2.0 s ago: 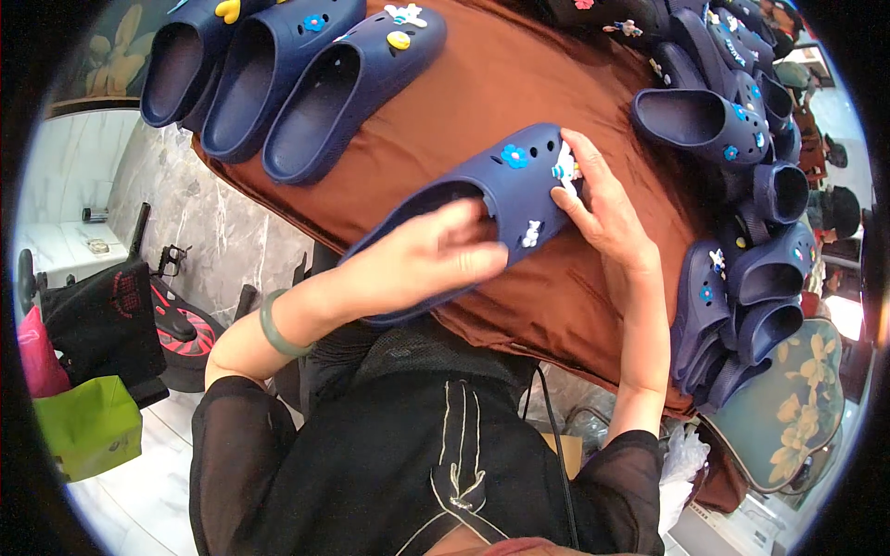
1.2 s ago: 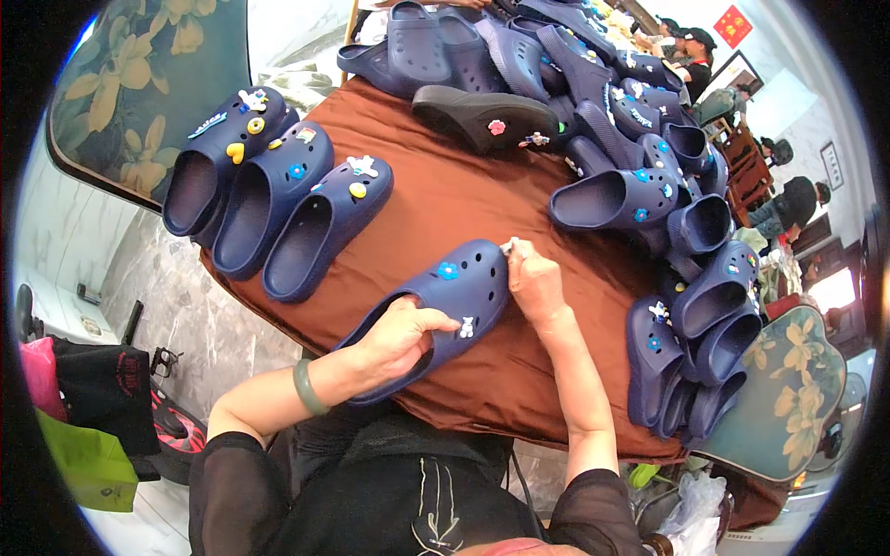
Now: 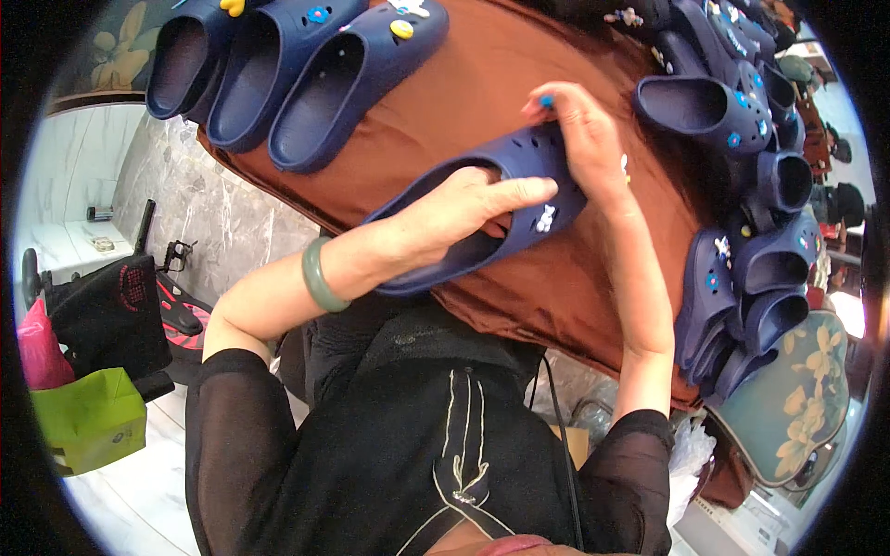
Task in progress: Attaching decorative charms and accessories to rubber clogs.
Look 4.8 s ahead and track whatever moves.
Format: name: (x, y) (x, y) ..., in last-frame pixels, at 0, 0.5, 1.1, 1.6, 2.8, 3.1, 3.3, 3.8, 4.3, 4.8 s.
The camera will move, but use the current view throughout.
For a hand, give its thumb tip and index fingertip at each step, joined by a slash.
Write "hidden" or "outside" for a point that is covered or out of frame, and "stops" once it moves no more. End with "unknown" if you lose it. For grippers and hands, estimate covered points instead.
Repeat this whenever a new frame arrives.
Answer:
navy clog with blue flower charm: (480, 208) (486, 199) (483, 188) (487, 186) (504, 183) (499, 190) (507, 200) (492, 201) (511, 204) (522, 209)
large white bunny charm: (626, 170) (626, 170) (626, 170) (626, 170) (626, 170) (615, 176) (632, 162) (595, 178) (616, 176) (604, 178)
blue flower charm: (545, 101) (572, 225) hidden hidden (646, 238) stops
small white figure charm: (545, 218) (544, 213) (559, 175) (608, 191) stops
left hand: (538, 187)/(547, 186) (528, 201)/(545, 185) (531, 191)/(547, 173) (541, 178)/(544, 166) (454, 176)/(463, 184) (525, 174)/(532, 167) (539, 195)/(541, 165) (522, 203)/(528, 182) (540, 189)/(546, 181) (534, 156)/(559, 160)
right hand: (557, 95)/(535, 97) (520, 231)/(557, 188) (572, 175)/(561, 165) (653, 157)/(639, 156) (637, 172)/(636, 157) (592, 177)/(603, 159) (615, 163)/(620, 152) (579, 174)/(576, 165) (586, 163)/(585, 148) (569, 169)/(569, 154)

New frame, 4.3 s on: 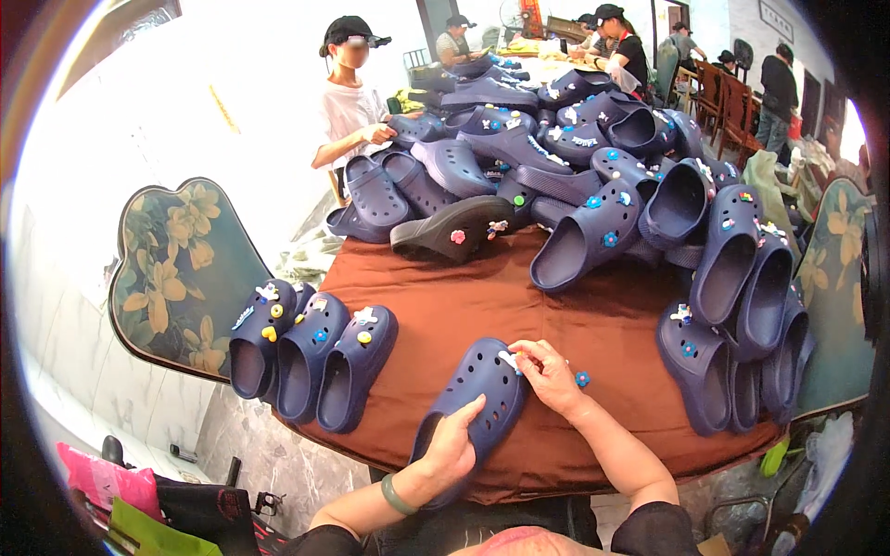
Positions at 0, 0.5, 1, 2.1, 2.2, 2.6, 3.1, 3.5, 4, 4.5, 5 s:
navy clog with blue flower charm: (470, 414) (470, 414) (472, 415) (474, 415) (473, 415) (473, 415) (473, 415) (472, 416) (460, 415) (453, 416) (452, 418)
large white bunny charm: (512, 361) (503, 368) (512, 362) (515, 355) (515, 355) (515, 354) (514, 354) (512, 354) (501, 358) (472, 361) (475, 367)
left hand: (481, 396)/(491, 388) (456, 381)/(484, 372) (449, 381)/(487, 374) (452, 381)/(485, 374) (452, 381)/(485, 374) (453, 382)/(486, 373) (455, 383)/(486, 374) (455, 382)/(484, 373) (457, 398)/(475, 386) (464, 399)/(475, 386) unknown
right hand: (516, 359)/(512, 349) (503, 371)/(503, 360) (508, 367)/(510, 356) (518, 367)/(518, 348) (519, 367)/(518, 348) (521, 363)/(521, 347) (521, 363)/(520, 348) (518, 364)/(517, 349) (514, 369)/(509, 352) (497, 371)/(484, 352) (498, 376)/(486, 356)

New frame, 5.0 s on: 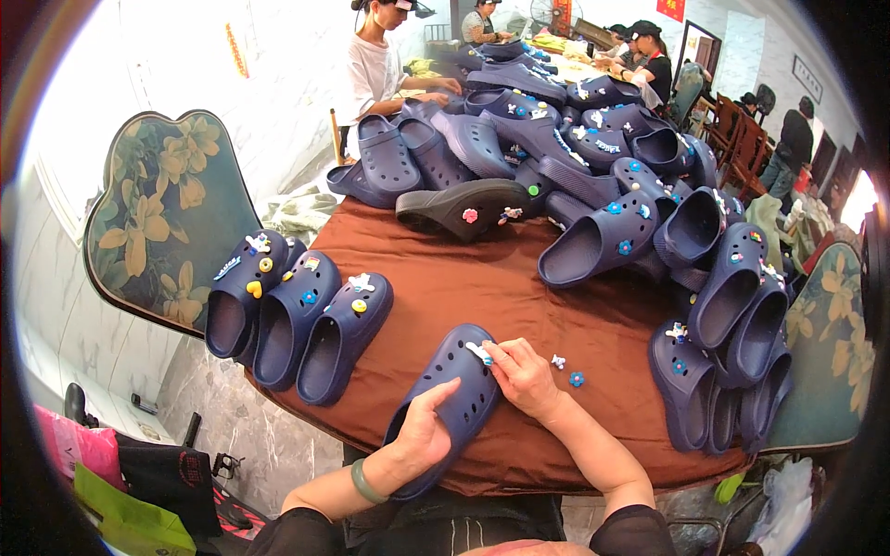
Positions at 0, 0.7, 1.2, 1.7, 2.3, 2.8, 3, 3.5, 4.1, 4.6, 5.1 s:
large white bunny charm: (480, 353) (478, 358) (514, 324) (493, 340) (498, 355) (488, 372) (488, 367) (486, 352) (469, 319) (461, 331) (457, 337)
right hand: (495, 365)/(487, 343) (493, 367)/(487, 346) (518, 332)/(517, 319) (501, 350)/(495, 335) (507, 364)/(501, 350) (512, 391)/(498, 365) (510, 388)/(496, 359) (505, 364)/(491, 342) (488, 322)/(476, 309) (492, 342)/(470, 327) (461, 348)/(473, 333)

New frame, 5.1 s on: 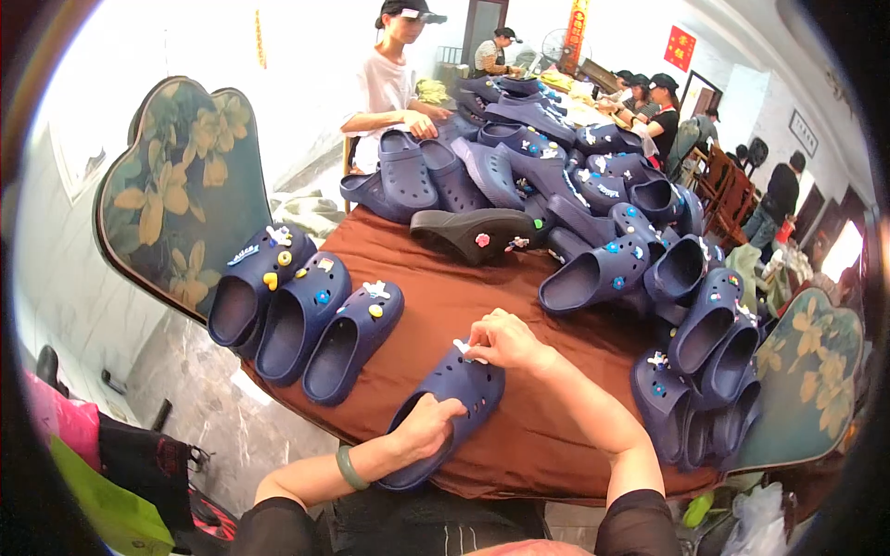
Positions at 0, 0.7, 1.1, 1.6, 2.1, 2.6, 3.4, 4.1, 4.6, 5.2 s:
navy clog with blue flower charm: (445, 411) (455, 412) (460, 411) (465, 404) (473, 396) (469, 409) (461, 409) (443, 420) (443, 425) (457, 413)
small white figure charm: (551, 380) (551, 380) (551, 380) (557, 376) (564, 373) (568, 367) (494, 415) (454, 380) stops
left hand: (465, 407)/(474, 392) (459, 406)/(470, 399) (468, 405)/(475, 396) (471, 395)/(480, 387) (476, 397)/(479, 391) (478, 411)/(480, 394) (480, 438)/(484, 416) (483, 438)/(484, 425) (487, 443)/(492, 429) (478, 429)/(488, 413)
right hand: (467, 358)/(477, 346) (466, 367)/(459, 348) (466, 369)/(459, 349) (540, 367)/(546, 347) (556, 379)/(558, 367) (557, 367)/(562, 364) (500, 423)/(503, 411) (468, 390)/(467, 378) (481, 393)/(460, 377) (571, 398)/(576, 378)

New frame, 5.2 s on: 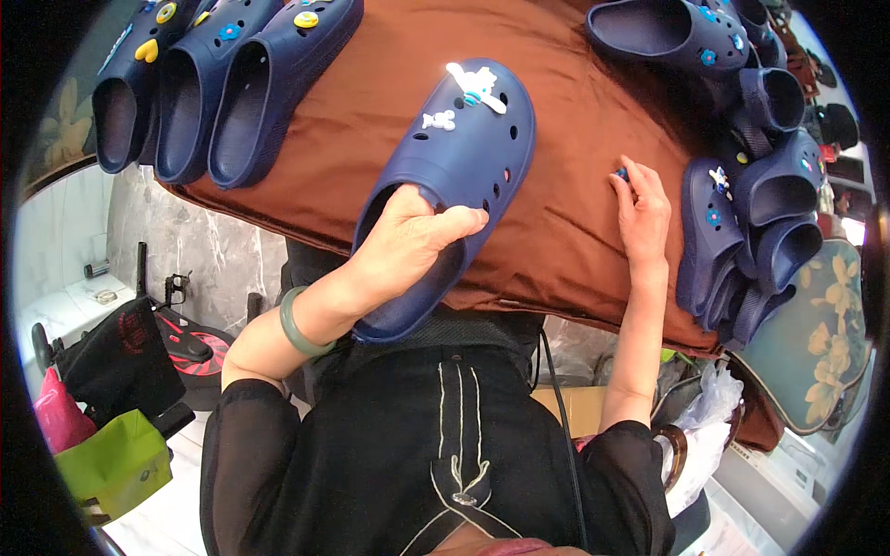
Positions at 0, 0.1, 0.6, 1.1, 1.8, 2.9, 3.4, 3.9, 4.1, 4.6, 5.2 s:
navy clog with blue flower charm: (445, 195) (444, 196) (446, 193) (446, 193) (515, 130) outside outside (721, 1) stops
large white bunny charm: (477, 86) (478, 88) (476, 86) (474, 84) (548, 13) hidden hidden hidden hidden hidden hidden
blue flower charm: (620, 175) (596, 176) (513, 179) (499, 175) (594, 135) hidden hidden hidden hidden hidden hidden
small white figure charm: (438, 121) (439, 122) (442, 123) (440, 120) (490, 55) hidden hidden hidden hidden hidden hidden
navy clog with yellow charm: (282, 86) (282, 86) (282, 86) (282, 86) (282, 86) (282, 86) (286, 60) (425, 135) (435, 132) stops
large white bunny charm: outside outside outside outside outside outside outside (497, 80) (504, 80) (517, 73) (532, 65)
round yellow charm: (306, 19) (306, 19) (306, 19) (306, 19) (306, 19) (306, 19) (302, 21) (493, 130) stops
small blue and white charm: hidden hidden hidden hidden hidden (217, 31) (212, 45) (400, 96) (419, 83) (424, 88) (426, 87)
left hand: (480, 217)/(499, 186) (480, 217)/(498, 182) (484, 223)/(495, 189) (485, 221)/(492, 170) (535, 182)/(545, 117) (500, 256)/(533, 212) (231, 68)/(262, 48) (452, 127)/(473, 117) (470, 125)/(487, 118) (473, 166)/(485, 111) (476, 162)/(486, 114)
right hand: (610, 180)/(622, 155) (587, 183)/(600, 158) (511, 197)/(517, 163) (511, 210)/(514, 161) (567, 192)/(574, 134) (745, 13)/(734, 9) outside (526, 53)/(498, 39) (505, 114)/(490, 57) (484, 96)/(475, 69) (542, 65)/(539, 59)

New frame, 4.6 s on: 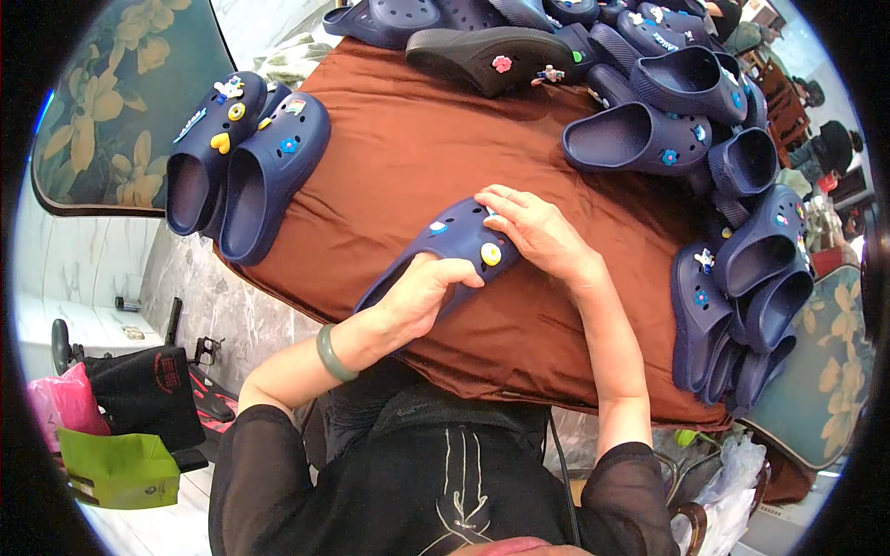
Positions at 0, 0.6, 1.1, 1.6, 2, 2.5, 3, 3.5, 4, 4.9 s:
navy clog with yellow charm: (445, 253) (450, 251) (441, 263) (449, 270) (454, 265) (450, 264) (455, 260) (459, 257) (451, 276) (451, 276)
large white bunny charm: (518, 198) (530, 190) (541, 217) (541, 217) (541, 217) (541, 217) (538, 210) (535, 202) (534, 200) (536, 215)
black clog with charms: (491, 58) (491, 58) (491, 58) (491, 58) (491, 58) (491, 58) (491, 58) (491, 58) (491, 58) (409, 116)
left hand: (477, 282)/(488, 236) (479, 279)/(488, 239) (480, 283)/(486, 243) (461, 245)/(473, 232) (461, 249)/(465, 234) (453, 253)/(460, 238) (475, 272)/(486, 256) (500, 279)/(500, 252) (457, 86)/(455, 92) (344, 80)/(380, 89)
right hand: (489, 223)/(482, 200) (537, 190)/(535, 183) (478, 242)/(473, 223) (455, 229)/(439, 219) (435, 228)/(438, 228) (435, 239)/(453, 228) (514, 198)/(520, 202) (544, 218)/(545, 197) (530, 224)/(527, 201) (529, 229)/(534, 204)

